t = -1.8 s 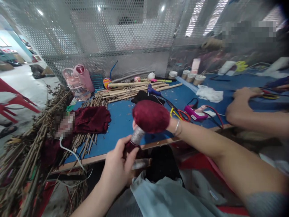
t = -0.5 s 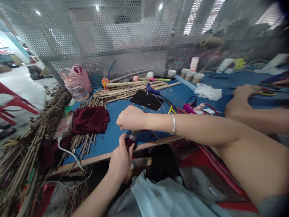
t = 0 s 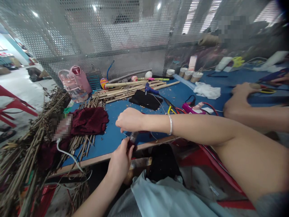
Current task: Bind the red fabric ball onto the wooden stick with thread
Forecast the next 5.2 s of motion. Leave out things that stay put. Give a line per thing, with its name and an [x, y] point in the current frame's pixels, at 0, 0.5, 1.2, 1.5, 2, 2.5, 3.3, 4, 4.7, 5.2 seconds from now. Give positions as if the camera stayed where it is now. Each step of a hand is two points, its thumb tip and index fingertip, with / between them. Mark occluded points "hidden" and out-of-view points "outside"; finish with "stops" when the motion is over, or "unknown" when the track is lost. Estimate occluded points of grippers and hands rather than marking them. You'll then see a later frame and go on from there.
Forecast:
wooden stick with red fabric ball: [133, 137] [122, 121] [124, 132] [124, 134] [129, 133] [133, 129] [132, 136] [131, 129] [131, 120] [132, 137]
thin gray thread: [153, 135] [159, 108] [154, 132] [152, 131] [153, 129] [160, 133] [154, 104] [156, 106] [157, 108] [158, 105]
left hand: [132, 147]/[131, 139] [119, 139]/[115, 132] [124, 140]/[122, 134] [123, 140]/[121, 136] [128, 144]/[125, 139] [125, 148]/[121, 139] [130, 148]/[128, 140] [124, 149]/[121, 138] [128, 143]/[127, 139] [129, 146]/[127, 137]
right hand: [122, 130]/[122, 125] [131, 132]/[130, 134] [122, 122]/[127, 124] [116, 128]/[121, 128] [121, 130]/[119, 129] [127, 133]/[128, 133] [123, 129]/[123, 129] unknown

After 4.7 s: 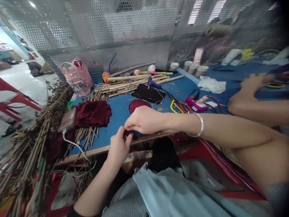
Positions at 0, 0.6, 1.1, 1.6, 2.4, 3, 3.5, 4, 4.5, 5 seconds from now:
wooden stick with red fabric ball: [135, 112] [135, 129] [138, 125] [126, 110] [131, 109] [132, 107] [135, 132] [128, 117] [131, 116] [136, 132]
thin gray thread: [162, 99] [162, 97] [163, 93] [162, 99] [161, 97] [157, 97] [155, 99] [152, 105] [152, 106] [152, 95]
left hand: [131, 134]/[130, 130] [133, 137]/[130, 129] [135, 133]/[132, 125] [124, 125]/[117, 116] [130, 131]/[129, 131] [130, 130]/[128, 130] [136, 137]/[134, 138] [129, 133]/[125, 128] [130, 131]/[126, 127] [137, 139]/[135, 138]
right hand: [131, 129]/[131, 132] [127, 121]/[127, 123] [131, 119]/[129, 119] [130, 122]/[131, 125] [130, 122]/[131, 124] [127, 126]/[132, 128] [128, 122]/[127, 123] [136, 129]/[133, 131] [136, 130]/[134, 133] [132, 125]/[132, 126]

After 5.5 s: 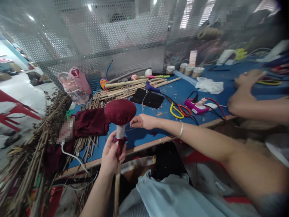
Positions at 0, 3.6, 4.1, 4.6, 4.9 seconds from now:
wooden stick with red fabric ball: [120, 127] hidden hidden [105, 123] [121, 119]
thin gray thread: [143, 107] [156, 114] [143, 77] [156, 123] [147, 117]
right hand: [132, 126]/[131, 127] [144, 80]/[144, 83] outside [161, 122]/[160, 118] [125, 138]/[123, 125]

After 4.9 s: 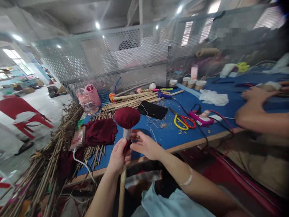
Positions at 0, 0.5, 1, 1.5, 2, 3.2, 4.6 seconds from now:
wooden stick with red fabric ball: [127, 130] [129, 130] [133, 133] [138, 130] [141, 130] [144, 127] [137, 127]
thin gray thread: [150, 128] [152, 130] [152, 129] [153, 131] [153, 156] [161, 159] [155, 158]
left hand: [126, 138]/[128, 143] [131, 140]/[130, 140] [134, 143]/[133, 139] [139, 140]/[135, 139] [140, 148]/[137, 138] [140, 142]/[141, 150] [139, 145]/[135, 158]
right hand: [130, 147]/[129, 135] [140, 141]/[141, 148] [141, 147]/[142, 152] [138, 136]/[148, 144] [138, 132]/[144, 141] [144, 142]/[145, 146] [132, 140]/[137, 140]

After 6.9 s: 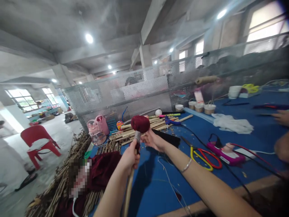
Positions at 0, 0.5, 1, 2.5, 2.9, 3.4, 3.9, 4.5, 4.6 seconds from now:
wooden stick with red fabric ball: [138, 135] [140, 147] [141, 147] [142, 144] [141, 145] [145, 148] [146, 147] [143, 152] [143, 153]
thin gray thread: [167, 176] [166, 166] [171, 177] [172, 181] [173, 185] stops
left hand: [135, 138]/[138, 151] [138, 151]/[141, 164] [137, 150]/[142, 167] [141, 152]/[142, 160] [146, 157]/[139, 152] [146, 161]/[143, 156] [144, 140]/[149, 147] [135, 147]/[150, 156] [137, 147]/[149, 155]
right hand: [149, 127]/[141, 136] [149, 145]/[149, 150] [148, 139]/[145, 136] [150, 151]/[149, 149] [143, 141]/[149, 148] [142, 146]/[147, 151] [144, 145]/[145, 149] [142, 152]/[144, 154] [142, 152]/[143, 154]

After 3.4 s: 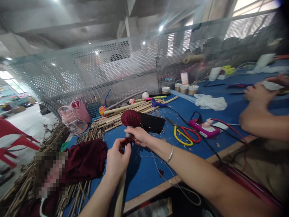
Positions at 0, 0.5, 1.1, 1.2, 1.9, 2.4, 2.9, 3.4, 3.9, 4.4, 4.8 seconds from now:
wooden stick with red fabric ball: [129, 131] [129, 131] [126, 137] [126, 137] [129, 135] [128, 133] [110, 130] [121, 129] [124, 130] [126, 129] [122, 136]
left hand: [129, 145]/[126, 141] [126, 123]/[133, 131] [117, 132]/[133, 139] [119, 132]/[133, 139] [120, 131]/[130, 135] [128, 137]/[131, 136] [110, 135]/[116, 132] [127, 137]/[124, 132] [127, 140]/[126, 131] [129, 142]/[127, 133] [115, 130]/[122, 134]
right hand: [125, 130]/[131, 135] [127, 129]/[128, 133] [124, 136]/[127, 138] [124, 136]/[126, 138] [126, 132]/[130, 133] [126, 130]/[130, 134] [124, 134]/[125, 138] [123, 136]/[125, 140] [125, 132]/[128, 137] [122, 128]/[132, 137] [119, 139]/[126, 146]

